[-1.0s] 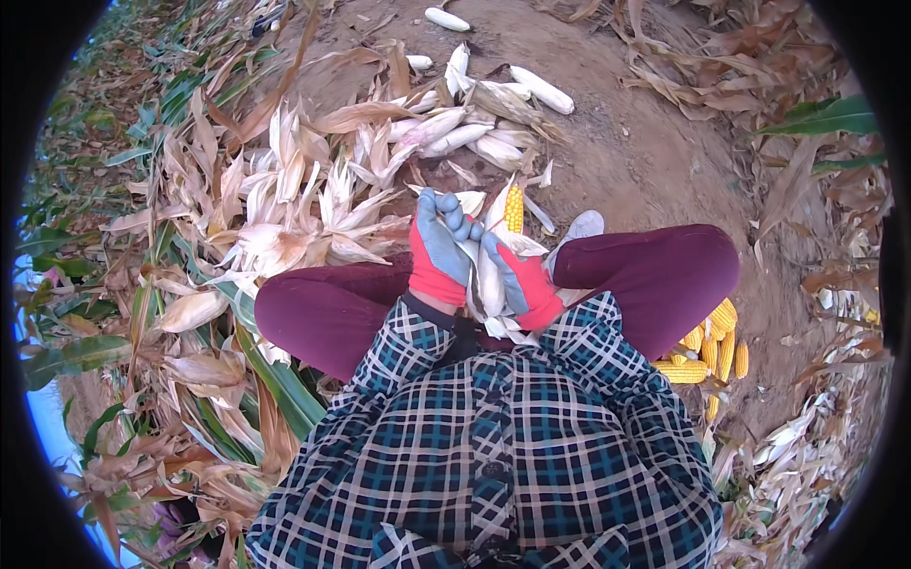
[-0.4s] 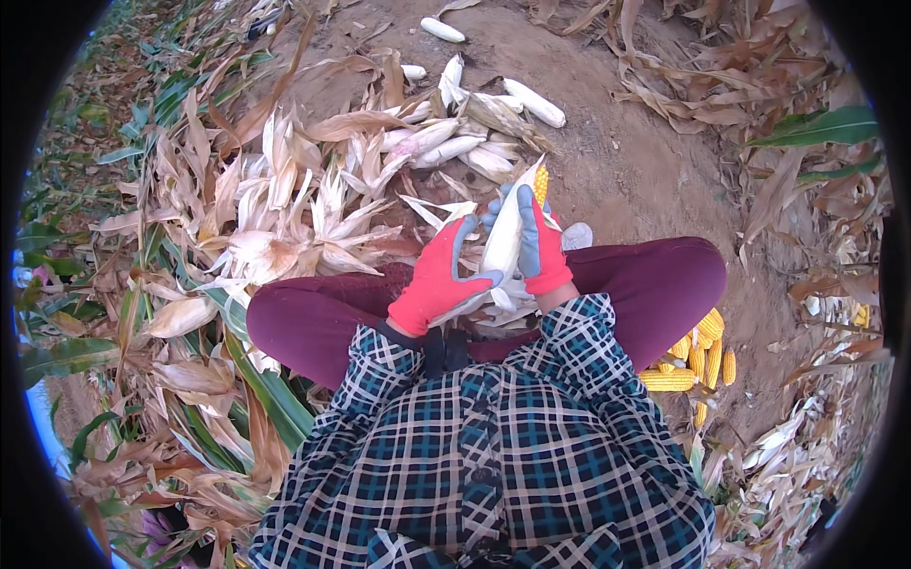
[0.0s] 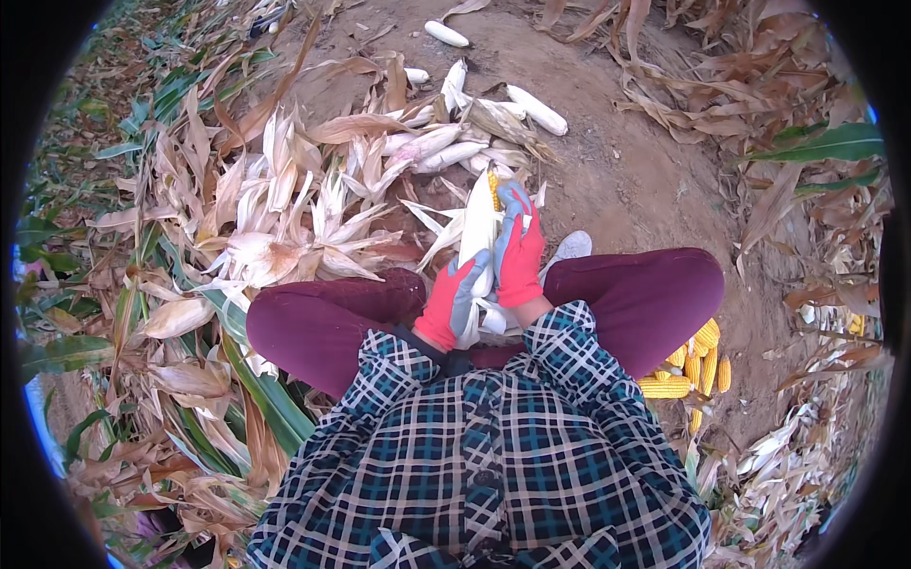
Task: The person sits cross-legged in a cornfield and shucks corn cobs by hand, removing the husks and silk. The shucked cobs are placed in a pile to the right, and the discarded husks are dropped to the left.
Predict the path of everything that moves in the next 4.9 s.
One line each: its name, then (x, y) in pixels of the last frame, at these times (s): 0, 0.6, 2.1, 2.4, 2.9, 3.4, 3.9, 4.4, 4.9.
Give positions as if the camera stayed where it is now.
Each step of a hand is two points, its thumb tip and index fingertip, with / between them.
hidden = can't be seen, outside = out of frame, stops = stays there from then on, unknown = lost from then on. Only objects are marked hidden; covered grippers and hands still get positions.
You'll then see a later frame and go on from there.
yellow corn cob: (483, 220) (442, 228) (442, 277) (455, 299) (443, 250) (553, 224) (537, 228) (502, 255) (411, 322)
pale corn husk: (475, 256) (463, 291) (467, 289) (473, 285) (428, 272) (466, 287) (492, 291) (499, 338) (407, 298)
left hand: (479, 256)/(491, 249) (444, 217)/(453, 220) (389, 221)/(434, 234) (395, 240)/(427, 257) (376, 211)/(388, 226) (379, 246)/(382, 283) (499, 290)/(487, 233) (514, 323)/(519, 294) (522, 321)/(525, 291)
right hand: (506, 212)/(500, 194) (455, 251)/(453, 275) (467, 319)/(467, 271) (474, 307)/(475, 262) (443, 287)/(471, 221) (601, 186)/(557, 190) (573, 189)/(535, 190) (495, 229)/(480, 224) (413, 348)/(418, 302)

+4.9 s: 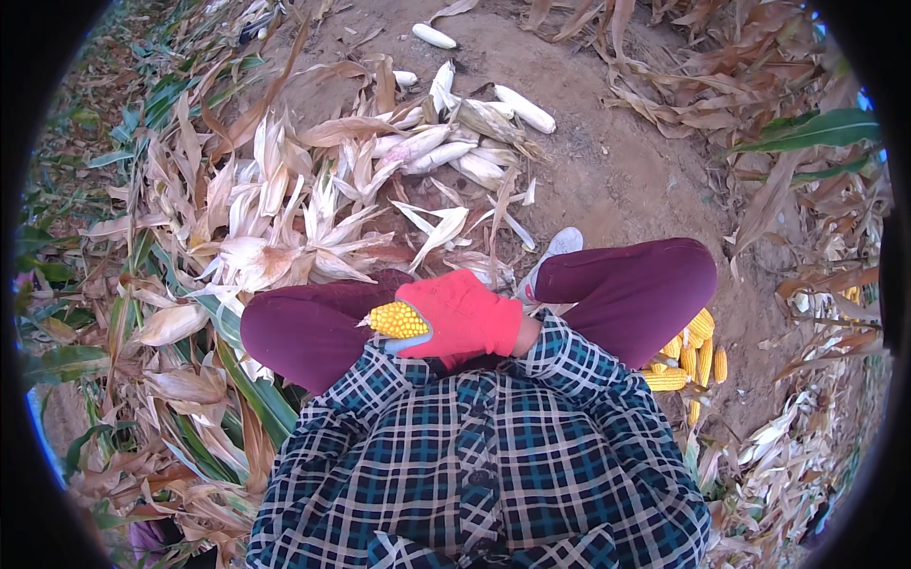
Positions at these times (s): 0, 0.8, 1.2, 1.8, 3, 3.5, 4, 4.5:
yellow corn cob: (404, 321) (543, 200) (757, 272) hidden hidden hidden hidden hidden
pale corn husk: (400, 297) (200, 203) hidden hidden hidden hidden hidden hidden
corn ear in white husk: (525, 108) (525, 108) (525, 108) (525, 108) (535, 128) (467, 172) (469, 241) (475, 251)
left hand: (515, 318)/(518, 287) (221, 198)/(190, 174) (330, 209)/(304, 166) (385, 229)/(364, 187) (425, 240)/(410, 190) (445, 235)/(464, 227) (473, 297)/(453, 249) (463, 288)/(441, 242)
right hand: (407, 347)/(411, 301) (574, 178)/(533, 176) (782, 285)/(773, 238) (643, 133)/(627, 117) (527, 143)/(527, 142) (470, 204)/(433, 187) (484, 228)/(478, 211) (522, 215)/(516, 212)

